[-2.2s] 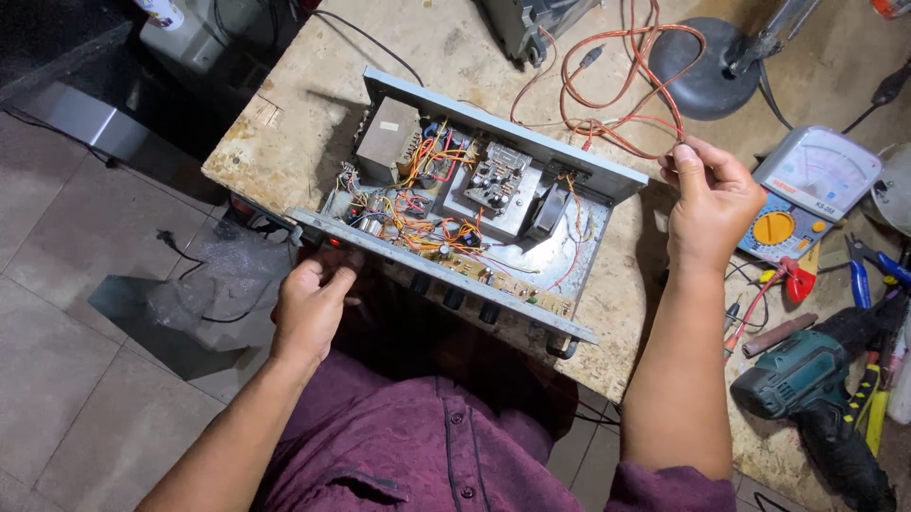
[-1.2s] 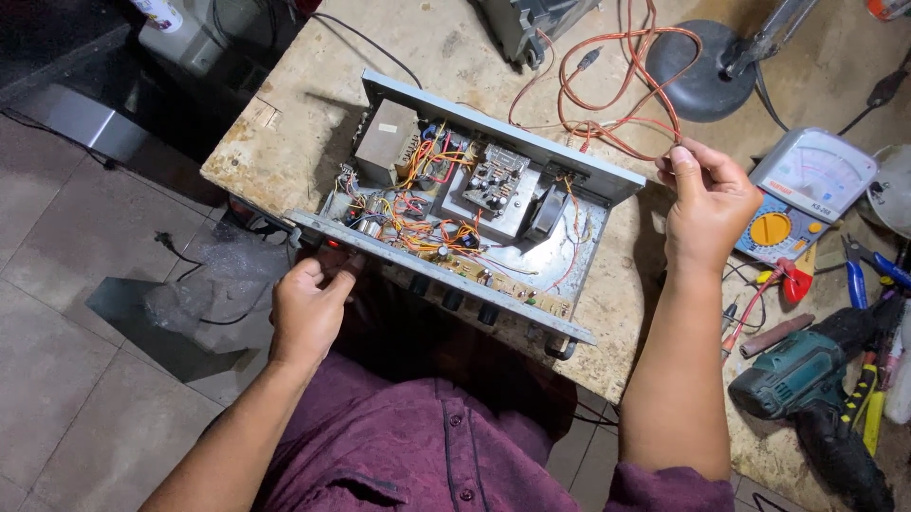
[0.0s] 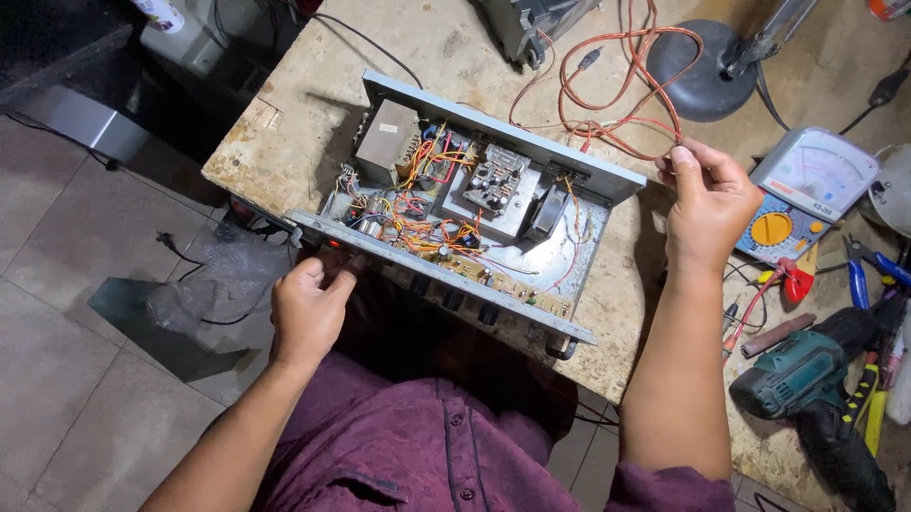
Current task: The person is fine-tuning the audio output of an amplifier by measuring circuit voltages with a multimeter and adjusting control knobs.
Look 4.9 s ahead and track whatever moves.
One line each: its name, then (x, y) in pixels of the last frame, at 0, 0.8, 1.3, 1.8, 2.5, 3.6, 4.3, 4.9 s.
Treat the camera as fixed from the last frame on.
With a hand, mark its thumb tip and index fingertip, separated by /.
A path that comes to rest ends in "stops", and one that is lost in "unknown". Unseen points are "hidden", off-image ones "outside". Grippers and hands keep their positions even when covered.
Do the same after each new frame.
left hand: (356, 264)/(327, 299) (355, 265)/(344, 282) (346, 264)/(357, 270) (353, 272)/(351, 284) (347, 263)/(356, 262) (354, 261)/(358, 257) (350, 267)/(354, 269) (352, 263)/(343, 290)
right hand: (682, 149)/(677, 145) (680, 150)/(677, 147) (680, 148)/(678, 144) (681, 149)/(676, 146) (681, 149)/(677, 144) (678, 149)/(678, 147) (688, 145)/(720, 124) (684, 146)/(691, 140)

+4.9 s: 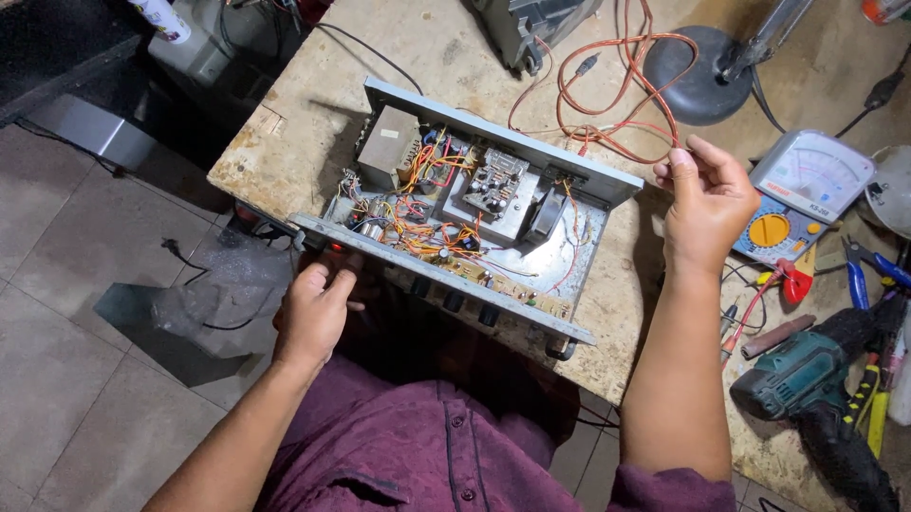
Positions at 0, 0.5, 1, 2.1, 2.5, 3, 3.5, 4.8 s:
orange audio cable: (632, 74) (632, 74) (632, 74) (631, 74) (629, 74) (621, 102) (621, 107) (631, 110)
left hand: (353, 267)/(344, 294) (347, 269)/(366, 267) (350, 272)/(361, 273) (355, 261)/(363, 269) (356, 264)/(336, 300) (356, 260)/(360, 271) (356, 258)/(362, 268) (476, 329)/(492, 325)

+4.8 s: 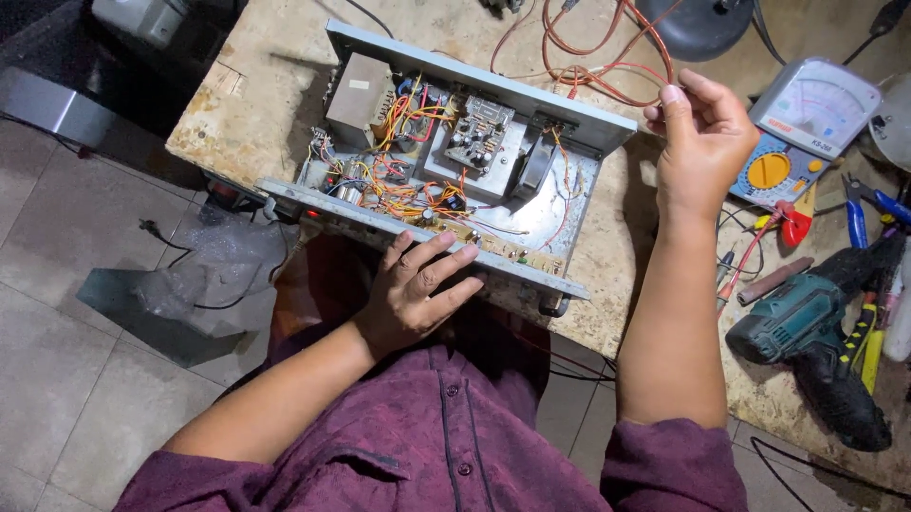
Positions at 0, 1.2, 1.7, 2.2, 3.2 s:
orange audio cable: (622, 40) (629, 19) (618, 6) (611, 5) (608, 9)

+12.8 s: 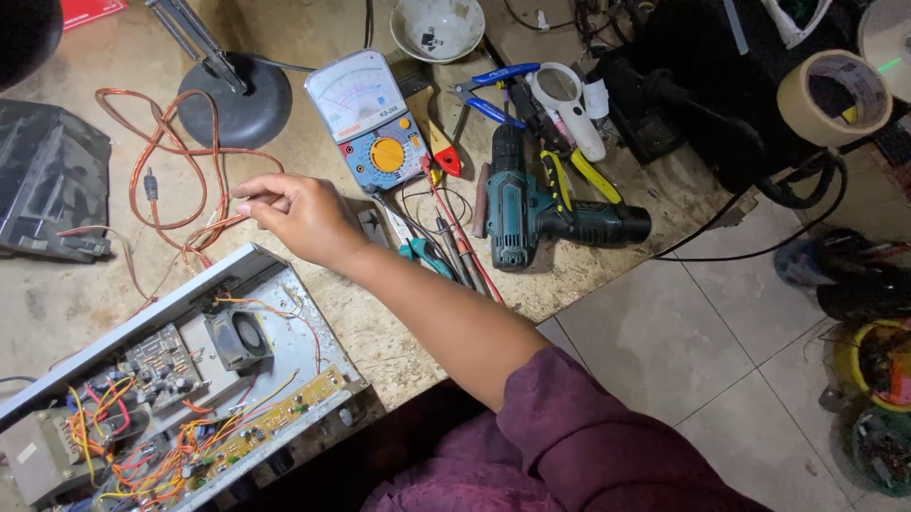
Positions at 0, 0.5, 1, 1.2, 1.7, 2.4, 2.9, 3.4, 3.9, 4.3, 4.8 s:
orange audio cable: (185, 156) (182, 155) (156, 176) (131, 183) (109, 207) (109, 198) stops
right hand: (246, 212)/(235, 192) (247, 210)/(237, 191) (243, 212)/(232, 195) (235, 213)/(230, 199) (224, 228)/(222, 209) stops

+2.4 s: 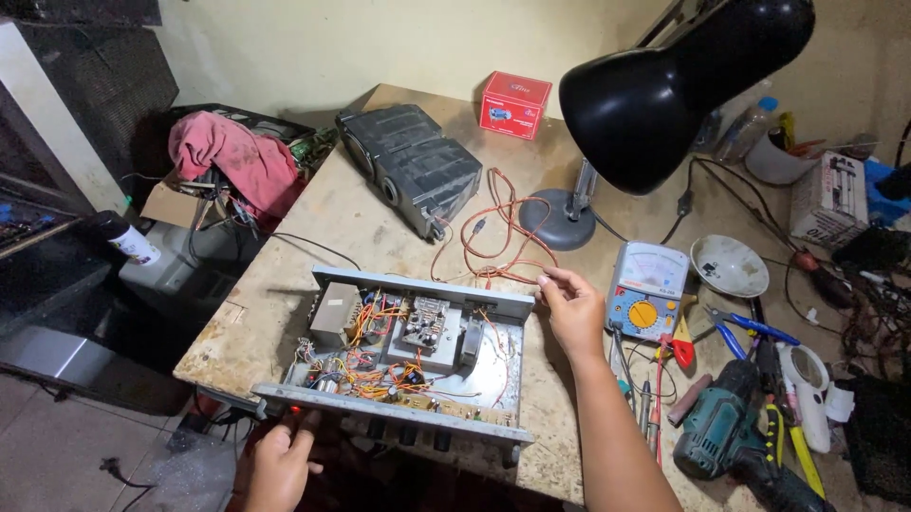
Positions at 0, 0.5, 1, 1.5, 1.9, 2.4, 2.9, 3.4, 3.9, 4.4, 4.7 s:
left hand: (311, 420)/(317, 424) (314, 413)/(323, 419) (310, 422)/(312, 436) (312, 418)/(325, 425) (313, 415)/(321, 415) (312, 420)/(320, 422) (321, 426)/(310, 442) (318, 432)/(311, 442) (323, 424)/(311, 442) (322, 425)/(309, 440) (320, 428)/(312, 434)

